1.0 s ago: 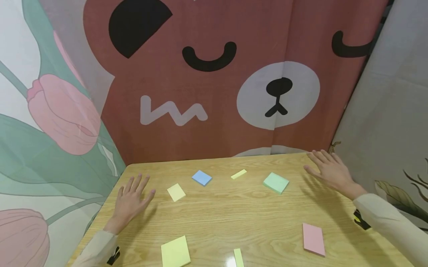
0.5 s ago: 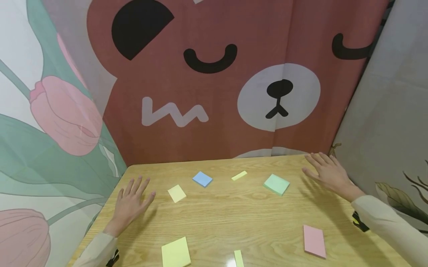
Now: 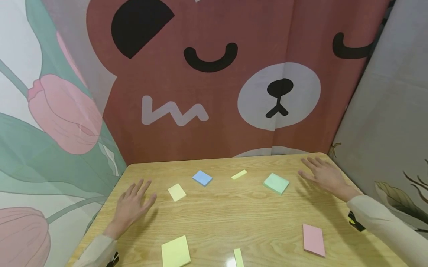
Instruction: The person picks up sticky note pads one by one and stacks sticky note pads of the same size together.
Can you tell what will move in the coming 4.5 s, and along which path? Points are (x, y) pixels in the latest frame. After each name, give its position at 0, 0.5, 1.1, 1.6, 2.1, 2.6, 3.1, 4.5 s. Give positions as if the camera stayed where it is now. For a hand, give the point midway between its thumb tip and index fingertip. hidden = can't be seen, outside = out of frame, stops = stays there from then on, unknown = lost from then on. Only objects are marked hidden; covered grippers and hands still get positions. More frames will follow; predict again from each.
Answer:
left hand: (154, 189) (157, 195) (162, 203) (165, 208) (170, 215) (175, 229) (179, 238) (181, 255)

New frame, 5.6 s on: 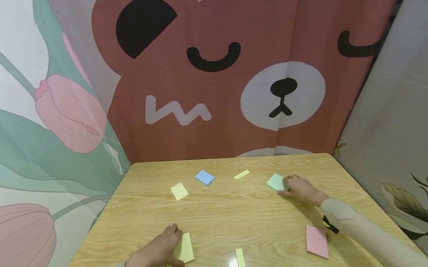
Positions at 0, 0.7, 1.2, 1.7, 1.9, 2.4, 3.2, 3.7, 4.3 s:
large yellow square sticky note pad: (180, 249) (181, 248) (183, 247) (187, 240) (188, 237) (193, 228) (207, 221) (213, 218) (217, 213)
left hand: (184, 253) (192, 255) (192, 253) (195, 243) (194, 239) (197, 230) (210, 223) (217, 219) (220, 215)

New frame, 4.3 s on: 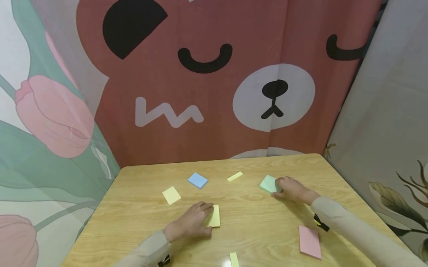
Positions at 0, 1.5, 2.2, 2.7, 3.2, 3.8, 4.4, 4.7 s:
left hand: (214, 219) (206, 217) (202, 219) unknown

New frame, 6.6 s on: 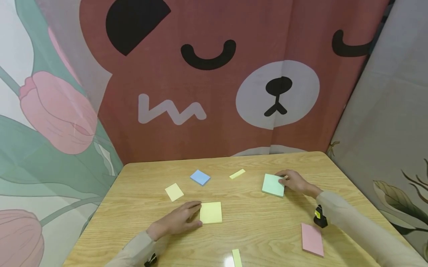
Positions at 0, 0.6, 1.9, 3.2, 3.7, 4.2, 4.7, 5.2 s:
green square sticky note pad: (274, 185) (271, 185) (262, 189) (252, 195) (246, 198) (236, 199) (231, 201) (226, 203)
right hand: (279, 179) (278, 179) (268, 182) (257, 188) (251, 191) (242, 192) (235, 194) (230, 196)

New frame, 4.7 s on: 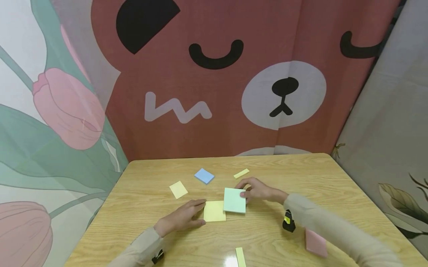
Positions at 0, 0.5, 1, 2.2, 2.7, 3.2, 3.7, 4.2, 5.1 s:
green square sticky note pad: (235, 200) (230, 202) (224, 204) (217, 207) stops
right hand: (239, 193) (234, 195) (228, 197) (222, 209) (220, 210) (220, 213) (220, 213) (220, 212) (227, 210)

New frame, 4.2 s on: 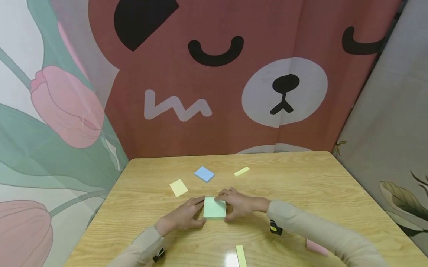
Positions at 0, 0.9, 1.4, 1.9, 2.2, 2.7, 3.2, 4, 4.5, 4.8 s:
left hand: (207, 211) (206, 210) (206, 210) (209, 209) (214, 211) (224, 220) (230, 225) (241, 242) (244, 249) (244, 249)
right hand: (220, 210) (227, 208) (233, 201) (236, 199) (238, 198) (239, 191) (239, 185) (240, 180) (240, 177) (241, 175)

